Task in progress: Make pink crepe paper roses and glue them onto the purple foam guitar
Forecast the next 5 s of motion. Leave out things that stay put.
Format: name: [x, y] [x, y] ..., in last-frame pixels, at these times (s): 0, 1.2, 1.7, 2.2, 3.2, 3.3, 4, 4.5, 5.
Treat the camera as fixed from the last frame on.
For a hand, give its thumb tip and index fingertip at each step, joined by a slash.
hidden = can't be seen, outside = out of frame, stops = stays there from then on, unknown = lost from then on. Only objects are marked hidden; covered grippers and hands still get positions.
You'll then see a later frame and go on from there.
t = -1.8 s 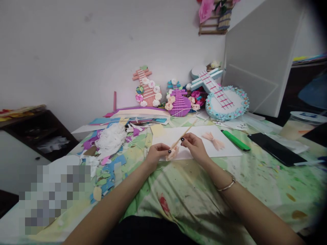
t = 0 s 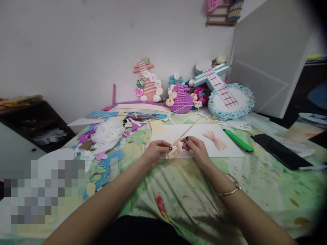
thin wooden stick: [184, 135] [189, 139] [188, 140] [188, 139] [181, 140] [181, 139] [180, 139] [177, 141] [177, 141]
pink crepe paper rose: [173, 152] [176, 151] [174, 151] [173, 151] [175, 158] stops
right hand: [186, 138]/[182, 143] [186, 137]/[184, 142] [184, 138]/[184, 145] [187, 136]/[184, 141] [176, 149]/[178, 149] [177, 149]/[178, 149] [177, 149]/[177, 150] [176, 151]/[175, 151] [176, 151]/[175, 152]

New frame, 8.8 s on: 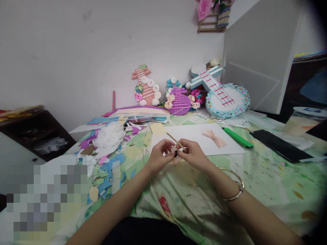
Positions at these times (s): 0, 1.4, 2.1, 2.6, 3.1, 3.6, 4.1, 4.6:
pink crepe paper rose: [175, 157] [175, 156] [175, 159] [175, 155] [174, 152] stops
left hand: [177, 154]/[175, 147] [176, 150]/[173, 143] [174, 154]/[172, 142] [176, 152]/[173, 143] [174, 151]/[173, 146] [172, 151]/[175, 155] [172, 152]/[174, 155] [172, 151]/[177, 152]

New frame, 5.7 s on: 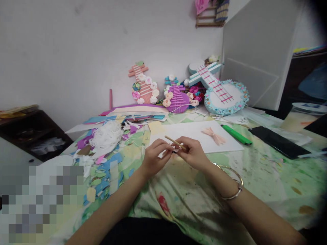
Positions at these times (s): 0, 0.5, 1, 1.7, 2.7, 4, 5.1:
thin wooden stick: [175, 142] [175, 143] [174, 142] [183, 131] [176, 141] [175, 146] [180, 145]
pink crepe paper rose: [173, 151] [173, 156] [172, 160] [170, 159] [168, 160] [168, 159] [171, 159]
left hand: [171, 150]/[175, 151] [173, 148]/[174, 147] [176, 147]/[174, 148] [173, 147]/[172, 147] [173, 147]/[172, 148] [169, 143]/[170, 147] [172, 147]/[172, 146]
right hand: [177, 151]/[173, 149] [174, 149]/[173, 147] [173, 149]/[173, 146] [184, 137]/[181, 139] [183, 145]/[177, 143] [183, 147]/[171, 145] [183, 145]/[179, 147]

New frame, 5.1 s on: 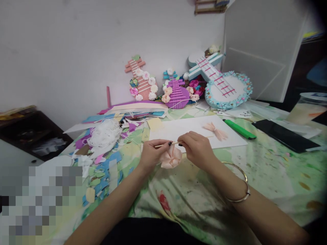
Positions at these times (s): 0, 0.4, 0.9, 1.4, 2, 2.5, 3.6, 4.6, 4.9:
thin wooden stick: [180, 142] [179, 143] [179, 141] [182, 142] [184, 141] [184, 141] [183, 150] [185, 154] [185, 156]
pink crepe paper rose: [171, 157] [171, 157] [168, 156] [171, 155] [173, 150] [173, 146] [175, 154] [173, 157] [173, 158]
left hand: [171, 144]/[171, 143] [171, 144]/[171, 142] [169, 142]/[169, 140] [172, 146]/[174, 144] [171, 146]/[172, 142] [172, 146]/[171, 142] [175, 150]/[174, 149] [176, 152]/[174, 151] [177, 153]/[175, 151]
right hand: [183, 141]/[179, 144] [183, 142]/[177, 144] [183, 140]/[178, 141] [178, 142]/[180, 144] [176, 142]/[181, 144] [175, 144]/[178, 145] [184, 146]/[175, 150] [183, 150]/[177, 153] [182, 152]/[178, 156]

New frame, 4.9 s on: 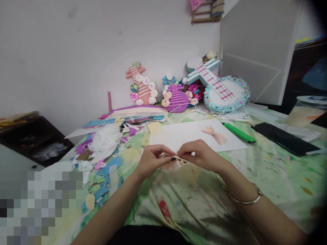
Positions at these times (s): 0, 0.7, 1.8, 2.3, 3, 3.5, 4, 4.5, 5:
thin wooden stick: [185, 161] [186, 159] [184, 151] stops
pink crepe paper rose: [173, 163] [173, 162] [171, 158] [171, 157] [172, 154] [173, 152] [174, 151] [173, 149] [170, 152]
left hand: [177, 158]/[175, 156] [177, 157]/[175, 155] [171, 153]/[171, 143] [168, 155]/[172, 145] [173, 152]/[172, 143] [173, 153]/[172, 143] [173, 154]/[173, 144] [171, 153]/[175, 148] [169, 149]/[170, 142]
right hand: [182, 156]/[178, 160] [187, 156]/[179, 161] [179, 152]/[177, 153] [179, 153]/[178, 153] [179, 152]/[179, 152] [178, 152]/[179, 153] [178, 152]/[180, 152] [178, 152]/[180, 152] [176, 153]/[177, 153]

